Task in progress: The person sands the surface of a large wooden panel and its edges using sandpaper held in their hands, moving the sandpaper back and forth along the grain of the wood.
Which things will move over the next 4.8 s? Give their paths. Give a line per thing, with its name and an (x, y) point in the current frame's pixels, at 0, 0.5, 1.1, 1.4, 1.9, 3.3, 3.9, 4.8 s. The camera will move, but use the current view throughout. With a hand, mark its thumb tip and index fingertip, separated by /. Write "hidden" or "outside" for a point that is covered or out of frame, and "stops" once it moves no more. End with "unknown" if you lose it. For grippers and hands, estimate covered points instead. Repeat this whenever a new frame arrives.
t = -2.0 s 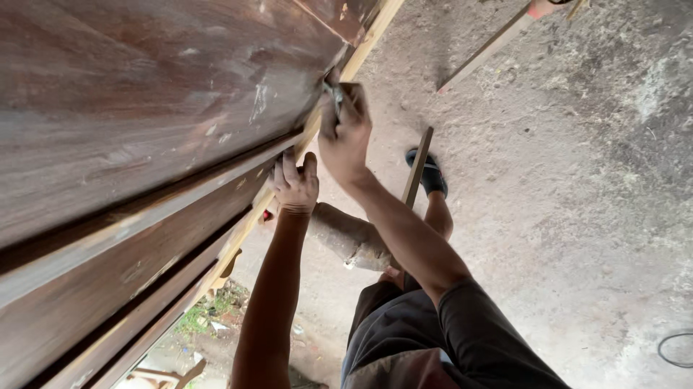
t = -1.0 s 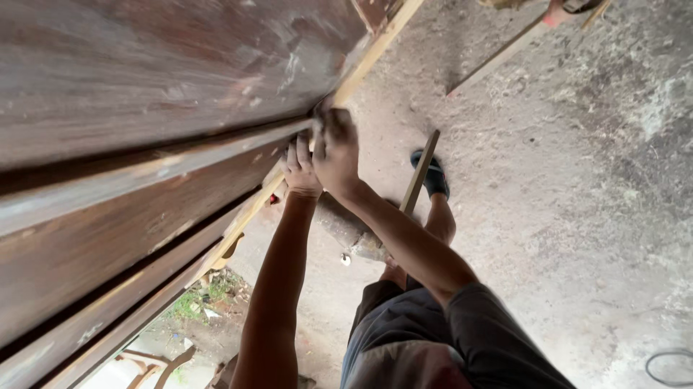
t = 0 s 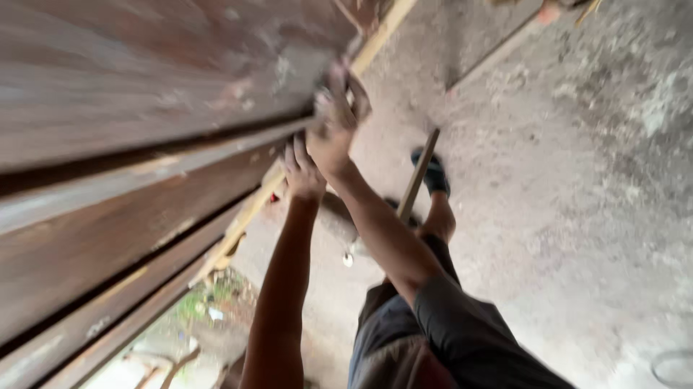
folded gray sandpaper: (330, 86) (335, 70) (348, 65) (299, 61) (328, 67) (335, 94) (202, 35) hidden
left hand: (330, 154)/(309, 142) (316, 164)/(314, 150) (309, 172)/(317, 155) (306, 171)/(314, 159) (301, 176)/(309, 148) (305, 171)/(311, 158) (306, 166)/(311, 164) (305, 180)/(309, 169)
right hand: (320, 105)/(331, 76) (335, 98)/(334, 76) (351, 84)/(350, 55) (310, 83)/(307, 63) (335, 88)/(331, 60) (327, 108)/(329, 70) (245, 99)/(220, 72) unknown

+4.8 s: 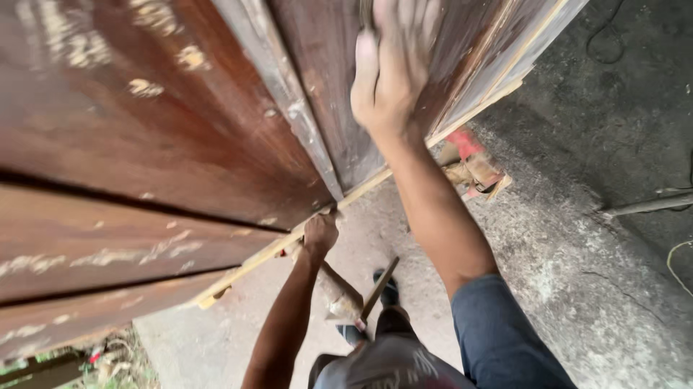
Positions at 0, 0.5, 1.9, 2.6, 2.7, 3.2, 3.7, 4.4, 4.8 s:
folded gray sandpaper: (368, 15) hidden (487, 323) (509, 303) (498, 290) (447, 258) (431, 226) (408, 212) (413, 189)
left hand: (332, 215)/(335, 210) (309, 292)/(308, 286) (476, 329)/(470, 325) (491, 307)/(488, 307) (479, 298)/(478, 298) (435, 265)/(434, 259) (423, 233)/(422, 231) (400, 216)/(405, 211) (402, 192)/(405, 187)

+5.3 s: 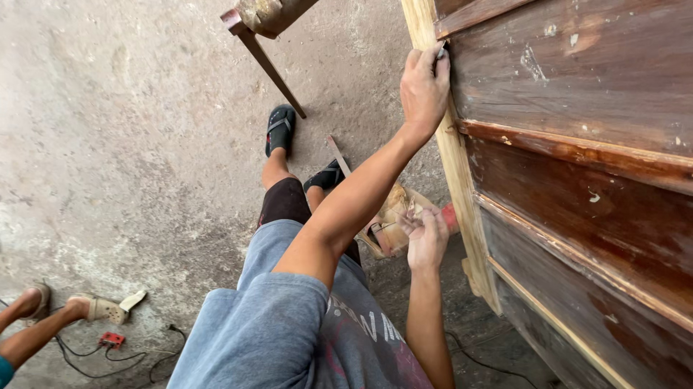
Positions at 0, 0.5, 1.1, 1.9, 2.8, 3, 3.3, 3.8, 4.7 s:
folded gray sandpaper: (442, 51) (454, 51) (454, 51) (449, 45) (454, 49) (454, 53) (455, 45) (454, 49) (485, 51)
left hand: (444, 56)/(437, 48) (449, 53)/(447, 46) (451, 55)/(450, 43) (451, 58)/(452, 47) (455, 56)/(453, 46) (455, 55)/(454, 46) (454, 52)/(452, 46) (452, 56)/(449, 49) (498, 52)/(497, 41)
right hand: (426, 212)/(422, 208) (414, 213)/(410, 210) (412, 211)/(408, 208) (413, 217)/(408, 214) (420, 222)/(415, 219) (420, 218)/(415, 216) (424, 208)/(419, 206) (433, 212)/(429, 210) (451, 232)/(445, 228)

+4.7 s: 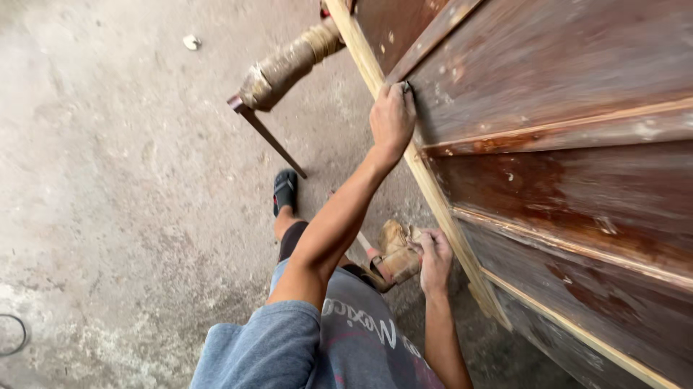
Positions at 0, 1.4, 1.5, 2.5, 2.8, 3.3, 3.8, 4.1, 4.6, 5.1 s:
folded gray sandpaper: (405, 88) (370, 245) (361, 254) (71, 304) (12, 297) (32, 222) (204, 139) (272, 154) (289, 132) (398, 102)
left hand: (414, 87)/(412, 80) (354, 230)/(360, 238) (345, 236)/(352, 244) (39, 314)/(65, 305) outside/(5, 302) (40, 223)/(57, 219) (182, 148)/(188, 139) (252, 159)/(250, 152) (286, 124)/(287, 111) (252, 33)/(266, 21)
right hand: (427, 235)/(422, 233) (363, 288)/(367, 279) (350, 296)/(352, 285) (91, 306)/(100, 284) (26, 287)/(36, 268) (27, 244)/(23, 228) (211, 146)/(217, 138) (271, 163)/(279, 157) (291, 144)/(294, 127) (399, 99)/(405, 99)

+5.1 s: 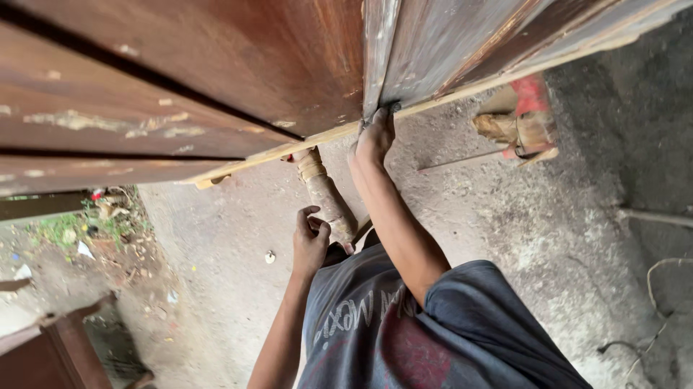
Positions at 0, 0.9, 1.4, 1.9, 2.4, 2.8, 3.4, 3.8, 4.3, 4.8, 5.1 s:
folded gray sandpaper: (390, 108) (455, 184) (480, 180) (441, 194) (426, 162) (454, 95) (453, 101) (449, 92) (456, 102) (459, 116) (439, 123)
left hand: (325, 224)/(317, 211) (447, 174)/(441, 168) (476, 187)/(465, 181) (435, 184)/(432, 180) (407, 148)/(412, 143) (397, 132)/(408, 115) (397, 138)/(404, 124) (401, 133)/(409, 116) (403, 132)/(410, 116) (410, 128)/(403, 125) (382, 143)/(396, 141)
right hand: (389, 107)/(387, 100) (446, 185)/(445, 174) (484, 182)/(478, 176) (444, 195)/(433, 191) (424, 162)/(419, 155) (448, 97)/(458, 87) (443, 96)/(451, 89) (446, 89)/(454, 87) (443, 94)/(455, 86) (448, 114)/(457, 104) (436, 128)/(441, 117)

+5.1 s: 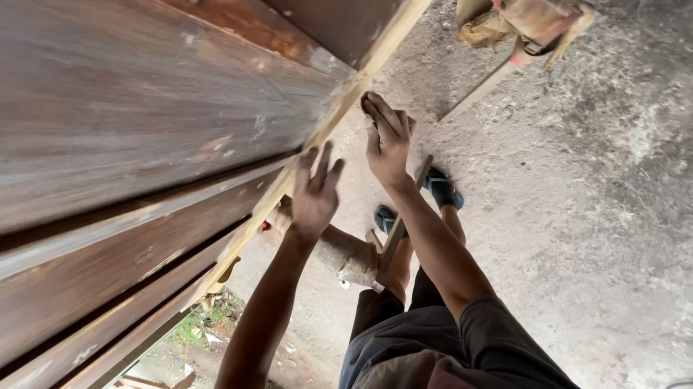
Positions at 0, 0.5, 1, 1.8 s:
folded gray sandpaper: (368, 106) (366, 101) (340, 91) (351, 107)
left hand: (324, 170)/(336, 158) (297, 178)/(304, 160) (305, 165)/(309, 164) (306, 177)/(308, 166)
right hand: (368, 115)/(365, 97) (354, 113)/(354, 91) (335, 99)/(342, 73) (354, 118)/(345, 97)

